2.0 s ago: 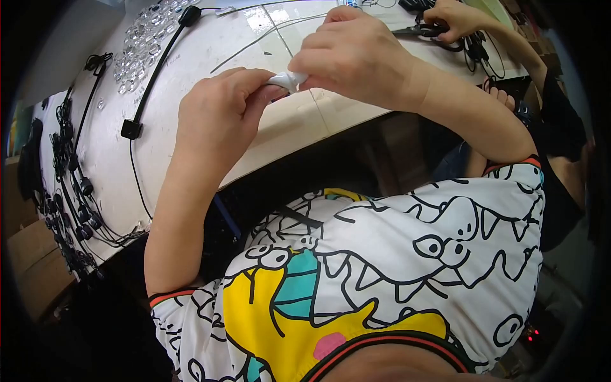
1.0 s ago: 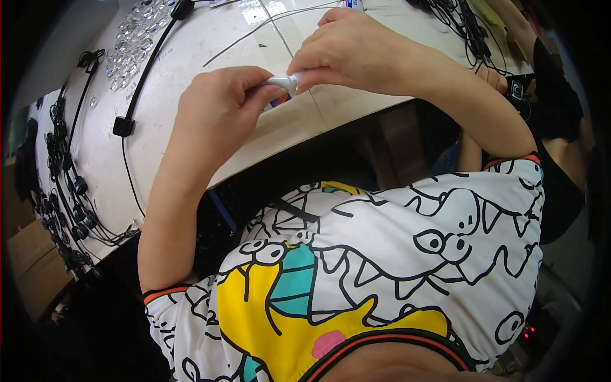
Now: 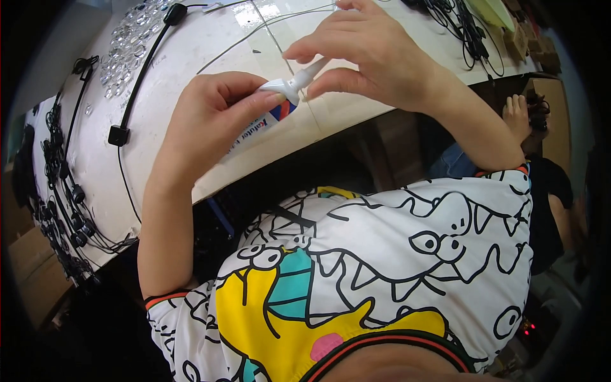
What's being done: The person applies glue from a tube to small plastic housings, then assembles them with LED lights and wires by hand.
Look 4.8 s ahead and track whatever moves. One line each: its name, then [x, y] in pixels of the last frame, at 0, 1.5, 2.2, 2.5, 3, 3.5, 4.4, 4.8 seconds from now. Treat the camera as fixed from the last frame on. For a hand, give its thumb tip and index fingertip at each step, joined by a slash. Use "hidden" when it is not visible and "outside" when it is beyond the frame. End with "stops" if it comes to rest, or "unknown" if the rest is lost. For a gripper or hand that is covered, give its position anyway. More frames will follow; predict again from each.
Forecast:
white Kafuter glue tube: [256, 124] [253, 113] [248, 114] [236, 112] stops
white tapered glue nozzle: [310, 72] [355, 27] [242, 58] [201, 47] [179, 2] outside outside outside
thin metal wire with looped end: [263, 27] [263, 27] [263, 27] [263, 27] outside outside hidden outside
left hand: [277, 101]/[274, 99] [271, 86]/[266, 80] [259, 62]/[258, 32] [201, 50]/[206, 35] [166, 7]/outside outside outside outside
right hand: [309, 84]/[307, 59] [374, 27]/[354, 21] [276, 31]/[252, 68] [261, 27]/[249, 39] [283, 7]/[283, 8] outside unknown

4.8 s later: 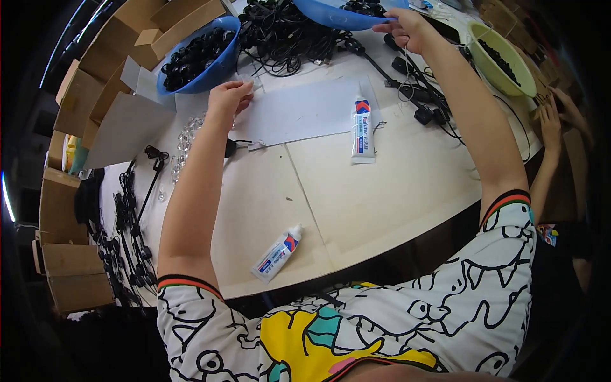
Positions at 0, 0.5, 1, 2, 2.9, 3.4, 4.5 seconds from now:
white tapered glue nozzle: [236, 98] [262, 116] [293, 139] [274, 130] [276, 138] [310, 154] [305, 145]
thin metal wire with looped end: [408, 59] [420, 85] [365, 154] [344, 103] [348, 185] [357, 193] [352, 170]
large blue basin of black parts: [342, 11] [359, 16] hidden hidden hidden hidden hidden
crumpled white tissue: [250, 83] [238, 97] [304, 130] [305, 137] stops
left hand: [252, 82]/[248, 84] [235, 109]/[236, 108] [299, 153]/[299, 141] [273, 131]/[281, 130] [268, 134]/[280, 131] [305, 155]/[314, 146] [301, 144]/[308, 139]
right hand: [387, 13]/[385, 21] [402, 33]/[401, 55] [315, 134]/[318, 137] [359, 109]/[351, 97] [359, 187]/[358, 188] [362, 189]/[353, 198] [357, 173]/[348, 181]

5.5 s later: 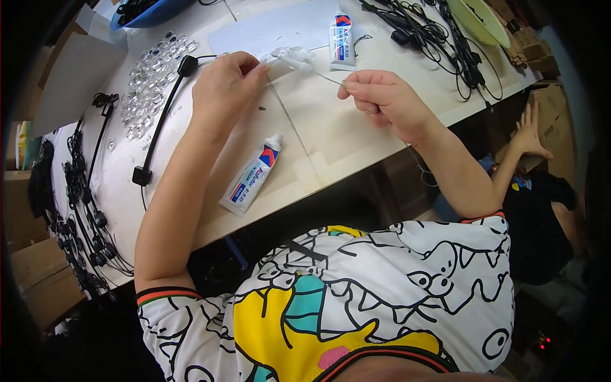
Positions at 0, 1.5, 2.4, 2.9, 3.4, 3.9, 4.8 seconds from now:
white tapered glue nozzle: [297, 65] [281, 68] [274, 54] [269, 64] [261, 59] [281, 63] [251, 56]
thin metal wire with looped end: [348, 89] [334, 94] [338, 93] [336, 92] [343, 90] [334, 112] [325, 99]
crumpled white tissue: [284, 59] [264, 58] [277, 81] stops
left hand: [264, 67]/[254, 69] [257, 56]/[243, 47] [263, 58]/[272, 57] [270, 73]/[277, 62] [261, 66]/[265, 58] [277, 69]/[283, 54] [250, 61]/[252, 57]
right hand: [350, 84]/[345, 95] [335, 93]/[331, 106] [337, 92]/[329, 103] [341, 91]/[335, 107] [345, 92]/[343, 103] [329, 99]/[326, 114] [330, 97]/[323, 110]

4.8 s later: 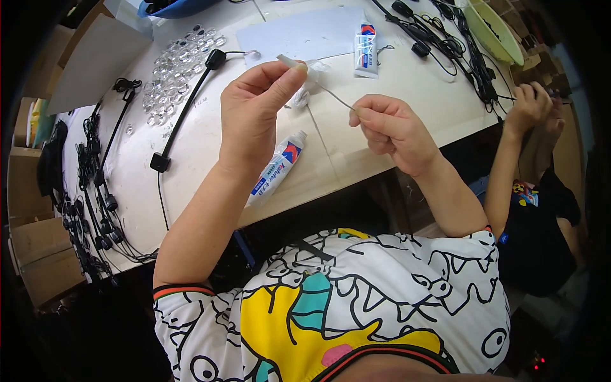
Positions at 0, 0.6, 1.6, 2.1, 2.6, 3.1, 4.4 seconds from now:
white tapered glue nozzle: [299, 68] [308, 72] [319, 85] [338, 64] [310, 75] [301, 77] [280, 65]
thin metal wire with looped end: [359, 115] [357, 111] [359, 123] [379, 93] [352, 110] [348, 114] [370, 111]
crumpled white tissue: [305, 88] [305, 88] [305, 88] [300, 82] [288, 57] [276, 59] [316, 91]
left hand: [299, 73]/[299, 68] [310, 79]/[313, 70] [314, 89]/[317, 83] [286, 71]/[266, 73] [278, 58]/[280, 59] [272, 56]/[260, 48] [279, 70]/[276, 61]
right hand: [364, 113]/[356, 124] [360, 108]/[353, 119] [365, 120]/[355, 131] [386, 98]/[377, 105] [356, 109]/[348, 118] [351, 114]/[345, 124] [380, 114]/[371, 123]

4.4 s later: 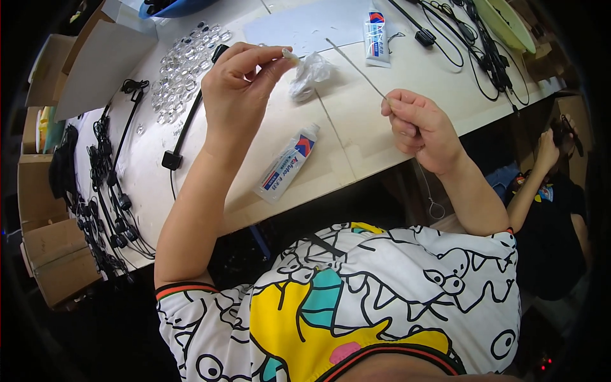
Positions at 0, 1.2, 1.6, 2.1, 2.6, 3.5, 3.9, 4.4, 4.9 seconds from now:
white tapered glue nozzle: [289, 56] [320, 62] [325, 60] [299, 37] [318, 43] stops
thin metal wire with looped end: [387, 100] [396, 103] [400, 105] [400, 104] [398, 97] [385, 93] [374, 94] [361, 100] [368, 95]
crumpled white tissue: [310, 75] [310, 75] [310, 75] [310, 75] [310, 75] [317, 42] [327, 38] [316, 31] [221, 5]
left hand: [289, 61]/[286, 53] [309, 68]/[307, 59] [315, 70]/[310, 61] [280, 34]/[286, 34] [319, 53]/[290, 48] [297, 52]/[306, 48] [320, 53]/[316, 47] [313, 42]/[310, 47] [227, 12]/[234, 16]
right hand: [397, 103]/[388, 113] [403, 103]/[395, 114] [407, 106]/[398, 118] [407, 104]/[399, 115] [402, 96]/[393, 104] [385, 91]/[374, 101] [370, 85]/[357, 95] [358, 95]/[347, 109] [372, 98]/[364, 111]

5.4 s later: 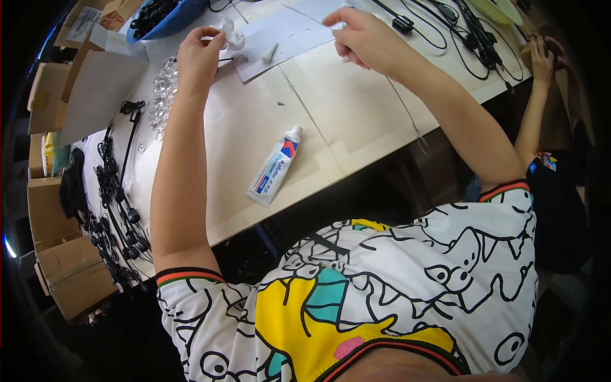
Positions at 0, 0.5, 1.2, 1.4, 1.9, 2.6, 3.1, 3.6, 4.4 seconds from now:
white tapered glue nozzle: [269, 53] [280, 46] [249, 39] [265, 50] [277, 46] [288, 44] [314, 56] stops
thin metal wire with looped end: [348, 40] [352, 42] [346, 85] [343, 83] [346, 99] [353, 99] [363, 97] [365, 112] [369, 112]
crumpled white tissue: [229, 35] [240, 27] stops
left hand: [222, 34]/[213, 33] [283, 48]/[265, 42] [237, 41]/[253, 39] [252, 48]/[266, 45] [277, 52]/[288, 44] [297, 52]/[297, 46] [322, 68]/[325, 65] [330, 67]/[320, 62] [332, 69]/[319, 61]
right hand: [338, 32]/[329, 28] [344, 29]/[329, 24] [351, 85]/[339, 93] [351, 85]/[337, 94] [346, 91]/[328, 100] [358, 92]/[344, 105] [368, 91]/[355, 103] [371, 105]/[359, 122] [373, 103]/[361, 120]

